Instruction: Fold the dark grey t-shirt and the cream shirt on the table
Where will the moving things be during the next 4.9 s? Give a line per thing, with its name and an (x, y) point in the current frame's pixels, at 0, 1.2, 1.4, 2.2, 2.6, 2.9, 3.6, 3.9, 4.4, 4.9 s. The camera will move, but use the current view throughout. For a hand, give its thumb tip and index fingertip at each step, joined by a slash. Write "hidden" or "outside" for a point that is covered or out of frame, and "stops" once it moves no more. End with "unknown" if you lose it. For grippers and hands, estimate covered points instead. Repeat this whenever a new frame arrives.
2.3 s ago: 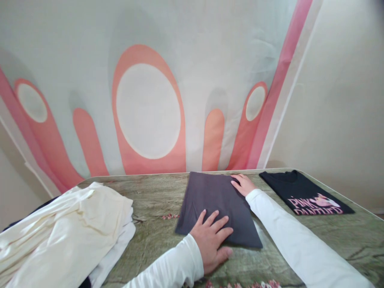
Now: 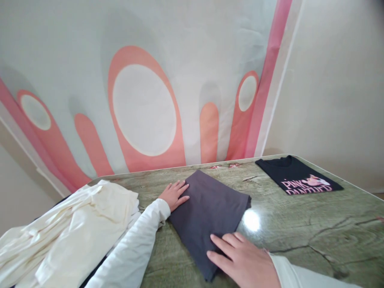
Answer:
right hand: outside/(206, 253) (254, 203)/(251, 203) (255, 202)/(253, 205) (240, 212)/(230, 197) (228, 202)/(223, 194) (192, 190)/(194, 179) (209, 198)/(210, 185) (225, 196)/(225, 184) (253, 216)/(237, 203) (246, 206)/(232, 205)

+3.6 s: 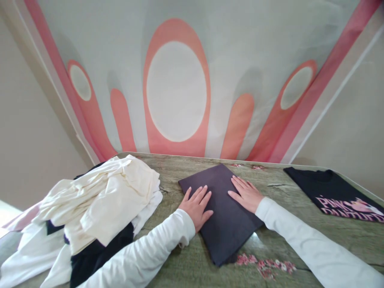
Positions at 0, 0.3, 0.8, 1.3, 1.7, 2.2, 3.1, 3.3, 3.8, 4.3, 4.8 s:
dark grey t-shirt: (221, 206) (221, 206) (221, 206) (221, 201) (222, 193) (223, 191) (245, 212) (229, 212) (226, 206) stops
left hand: (211, 210)/(210, 192) (212, 235)/(209, 207) (228, 256)/(242, 251) (223, 257)/(238, 228) (224, 209)/(224, 206) (215, 196)/(217, 196) (199, 150)/(206, 153) (202, 163)/(206, 169) (200, 168)/(198, 164) (196, 168)/(198, 165) (208, 180)/(208, 172)
right hand: (229, 193)/(230, 180) (245, 194)/(245, 183) (280, 222)/(263, 205) (270, 211)/(254, 205) (273, 208)/(258, 198) (274, 210)/(261, 196) (304, 162)/(294, 145) (259, 172)/(254, 166) (250, 173)/(247, 169) stops

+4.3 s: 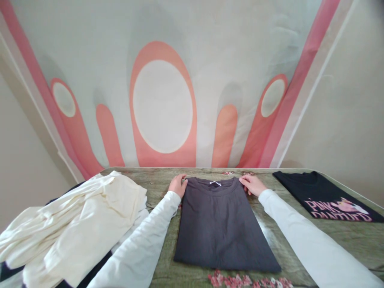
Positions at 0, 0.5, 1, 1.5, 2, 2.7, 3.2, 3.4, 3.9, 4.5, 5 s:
left hand: (187, 181)/(188, 177) (199, 193)/(199, 184) (239, 231)/(236, 208) (272, 281)/(264, 237) unknown
right hand: (240, 179)/(238, 182) (239, 181)/(240, 181) (246, 180)/(243, 178) (241, 181)/(237, 178) (240, 177)/(237, 178) (238, 181)/(232, 174) (226, 194)/(225, 181) (221, 196)/(218, 184) (221, 198)/(217, 186) (221, 198)/(218, 187) (232, 186)/(235, 176)

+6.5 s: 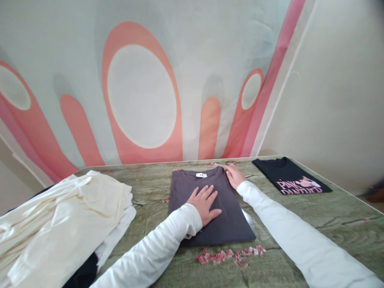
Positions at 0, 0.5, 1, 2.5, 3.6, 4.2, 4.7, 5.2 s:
dark grey t-shirt: (205, 204) (204, 200) (201, 192) (195, 198) (194, 207) (194, 207) (196, 208) (197, 202)
right hand: (228, 172)/(224, 166) (223, 177)/(218, 169) (215, 195)/(211, 184) (233, 225)/(223, 217) (219, 227)/(209, 211) (231, 195)/(230, 179) (223, 219)/(218, 200) (237, 234)/(227, 237)

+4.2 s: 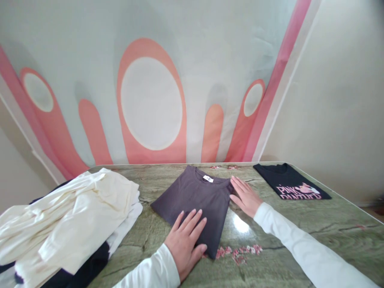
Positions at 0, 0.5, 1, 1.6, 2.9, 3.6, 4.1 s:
dark grey t-shirt: (197, 205) (198, 206) (200, 201) (210, 204) stops
left hand: (202, 245)/(207, 220) (172, 209)/(170, 197) (182, 224)/(175, 209) (216, 280)/(214, 238) (213, 271)/(215, 235) stops
right hand: (232, 196)/(231, 181) (223, 218)/(219, 200) (236, 231)/(226, 234) (245, 218)/(239, 200) (255, 199)/(257, 201) (255, 197)/(252, 192) (245, 211)/(239, 197)

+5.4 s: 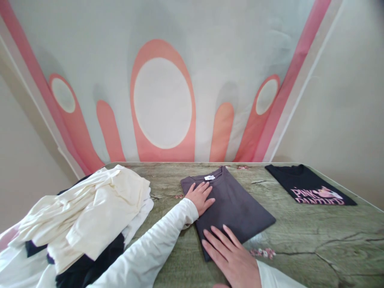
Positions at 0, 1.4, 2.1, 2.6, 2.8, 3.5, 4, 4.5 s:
left hand: (214, 200)/(213, 188) (223, 201)/(218, 184) unknown
right hand: outside/(202, 245) (224, 175)/(218, 173) (222, 177)/(218, 175) (222, 178)/(218, 174) (224, 176)/(220, 174) (224, 176)/(220, 170) (219, 178)/(216, 172) (229, 179)/(233, 172)

